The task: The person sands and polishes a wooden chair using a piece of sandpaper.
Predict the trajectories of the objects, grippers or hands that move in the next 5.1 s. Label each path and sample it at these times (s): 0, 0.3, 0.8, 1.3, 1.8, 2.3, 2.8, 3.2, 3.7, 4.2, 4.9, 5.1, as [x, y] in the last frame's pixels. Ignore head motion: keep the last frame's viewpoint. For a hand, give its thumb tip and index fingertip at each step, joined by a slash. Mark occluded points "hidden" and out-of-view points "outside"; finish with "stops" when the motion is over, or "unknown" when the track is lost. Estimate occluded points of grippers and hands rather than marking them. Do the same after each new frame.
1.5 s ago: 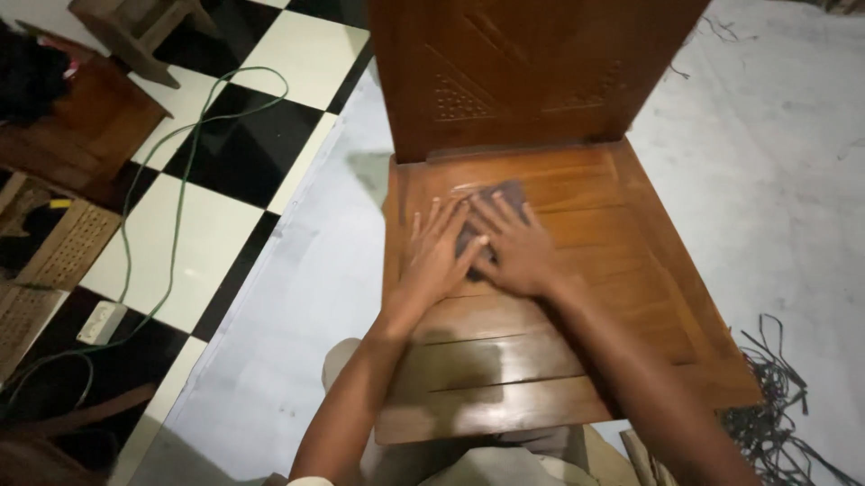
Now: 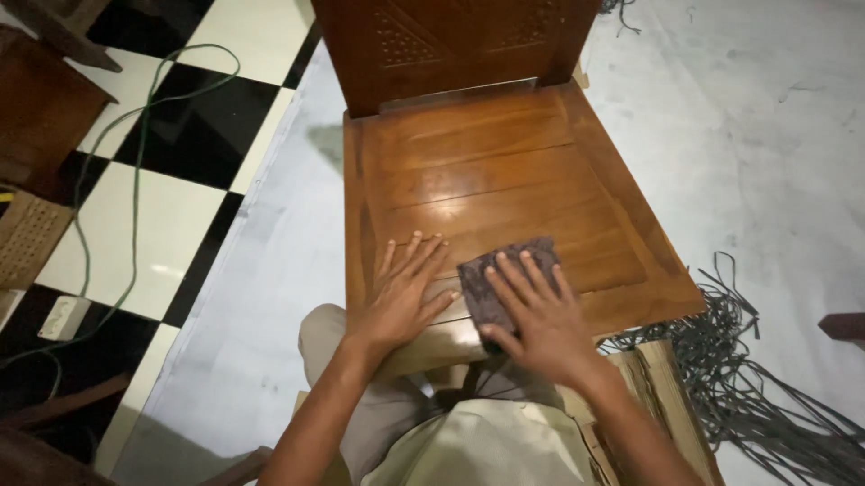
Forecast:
dark purple-gray sanding cloth: [511, 290] [558, 253] [491, 247] [399, 302] [472, 287] [534, 245] [564, 189] [546, 151] [564, 37] [548, 58] [525, 48] [483, 68]
left hand: [454, 295]/[443, 242] [449, 296]/[434, 247] [394, 296]/[379, 257] [367, 292]/[355, 259] [408, 298]/[397, 254] [437, 273]/[431, 231] [473, 226]/[467, 191] [493, 176]/[484, 143] [491, 172]/[482, 144] [483, 176]/[474, 143] [460, 172]/[442, 136] [457, 170]/[441, 135]
right hand: [483, 326]/[492, 266] [522, 271]/[543, 220] [458, 278]/[469, 223] [382, 376]/[369, 310] [454, 332]/[451, 272] [504, 280]/[510, 227] [532, 209]/[553, 165] [527, 165]/[533, 138] [544, 60]/[583, 20] [506, 88]/[542, 35] [490, 78]/[508, 33] [457, 113]/[454, 71]

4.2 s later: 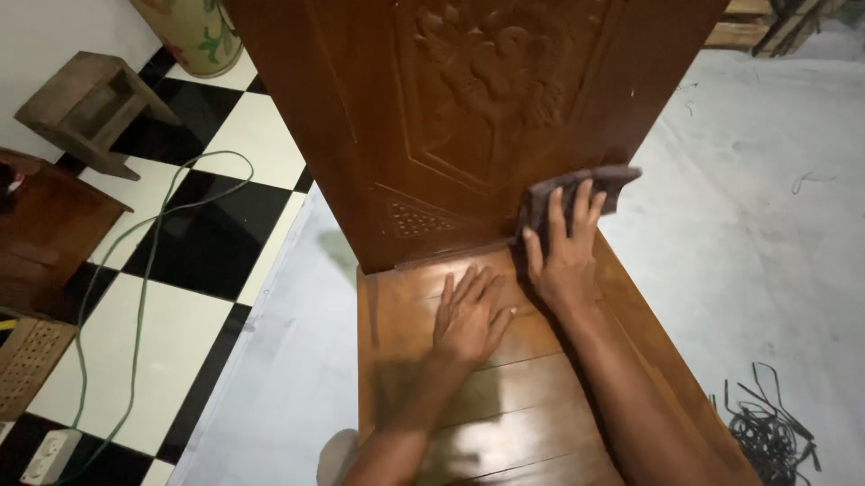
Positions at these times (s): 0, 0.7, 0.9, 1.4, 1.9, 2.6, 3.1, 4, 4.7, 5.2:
dark purple-gray sanding cloth: [573, 204] [549, 194] [506, 210] [483, 208] [446, 228] [400, 237] [468, 198] [567, 141] [614, 108] [591, 62]
left hand: [511, 310]/[499, 273] [486, 304]/[466, 265] [483, 302]/[464, 264] [481, 306]/[463, 268] [436, 298]/[423, 269] [428, 297]/[418, 288] [430, 302]/[417, 260] stops
right hand: [531, 228]/[566, 185] [513, 218]/[531, 183] [481, 249]/[477, 216] [467, 239]/[451, 210] [426, 261]/[416, 225] [399, 258]/[364, 239] [440, 231]/[452, 185] [518, 168]/[588, 115] [550, 137]/[630, 82] [516, 105]/[597, 33]

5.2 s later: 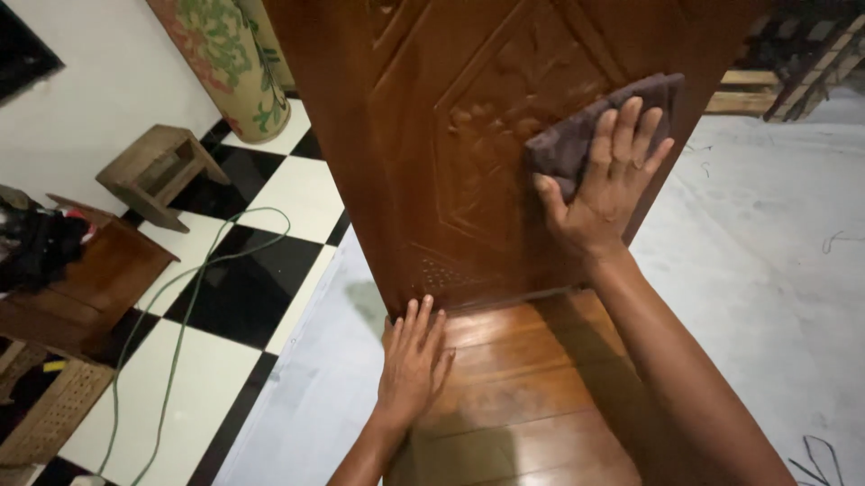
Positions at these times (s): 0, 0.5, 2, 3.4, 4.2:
dark purple-gray sanding cloth: [603, 138] [547, 128] [425, 169] [619, 141] [590, 112]
right hand: [534, 174]/[607, 114] [491, 175]/[554, 102] [405, 218]/[401, 152] [567, 177]/[620, 120] [536, 167]/[586, 93]

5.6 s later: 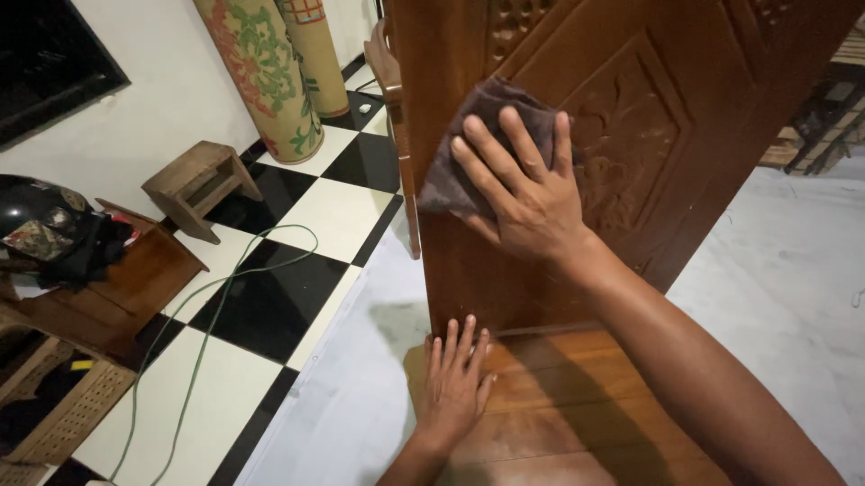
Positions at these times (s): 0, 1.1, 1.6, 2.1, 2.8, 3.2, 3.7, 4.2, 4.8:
dark purple-gray sanding cloth: [489, 153] outside [663, 14] [487, 34] [664, 64] [718, 119] [722, 68] [660, 259] [613, 266]
right hand: [455, 207]/[459, 144] [661, 42]/outside [662, 21]/outside [502, 74]/outside [612, 104]/[678, 23] [651, 157]/[724, 96] [702, 85]/[750, 42] [638, 291]/[662, 245] [582, 288]/[626, 253]

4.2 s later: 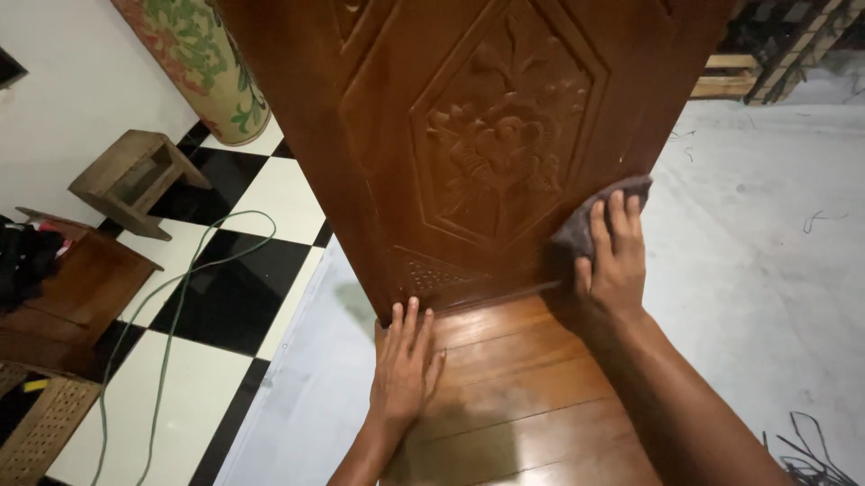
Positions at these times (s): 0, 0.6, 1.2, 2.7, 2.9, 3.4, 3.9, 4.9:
dark purple-gray sanding cloth: [601, 219] [558, 230] [530, 235] [520, 262] [531, 311] [483, 333] [561, 309] [553, 356]
left hand: [441, 349]/[425, 312] [440, 348]/[425, 310] [439, 347]/[424, 309] [439, 350]/[423, 313] [437, 351]/[422, 314] [423, 344]/[415, 315] [475, 400]/[451, 349] [479, 400]/[458, 356]
right hand: [583, 252]/[602, 204] [531, 255]/[569, 216] [505, 262]/[524, 217] [506, 300]/[495, 260] [543, 343]/[524, 304] [449, 357]/[463, 307] [526, 326]/[539, 286] [524, 384]/[535, 331]

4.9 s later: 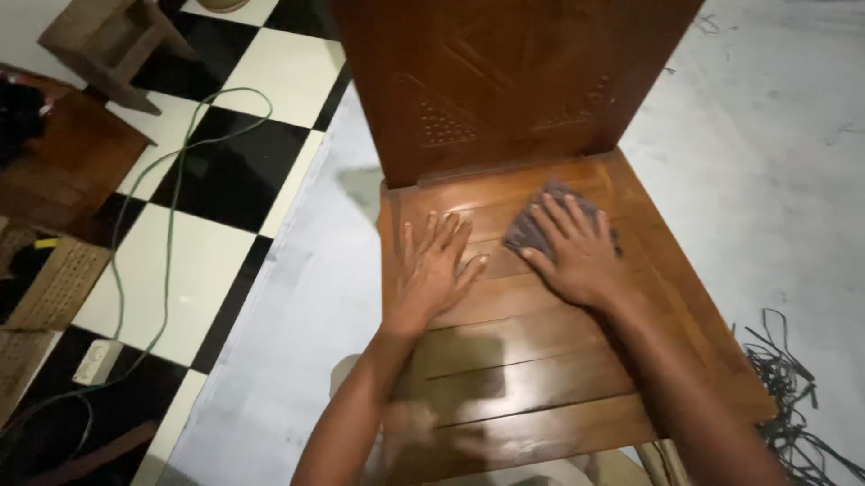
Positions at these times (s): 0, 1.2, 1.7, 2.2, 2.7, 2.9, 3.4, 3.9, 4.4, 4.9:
dark purple-gray sanding cloth: [558, 225] [557, 241] [566, 256] [583, 302] [576, 310] [485, 342] [565, 336] [460, 385] [699, 353] [619, 364]
left hand: [484, 260]/[465, 221] [468, 253]/[471, 217] [471, 251]/[473, 219] [476, 256]/[479, 232] [469, 403]/[457, 348] [455, 412]/[429, 356] [455, 411]/[429, 358] [440, 415]/[408, 359] [496, 481]/[487, 410] [493, 477]/[487, 405]
right hand: [527, 250]/[542, 203] [532, 281]/[537, 222] [538, 300]/[540, 236] [548, 342]/[561, 279] [533, 334]/[560, 277] [452, 378]/[466, 315] [520, 359]/[545, 306] [430, 435]/[422, 375] [652, 372]/[684, 324] [590, 398]/[614, 336]

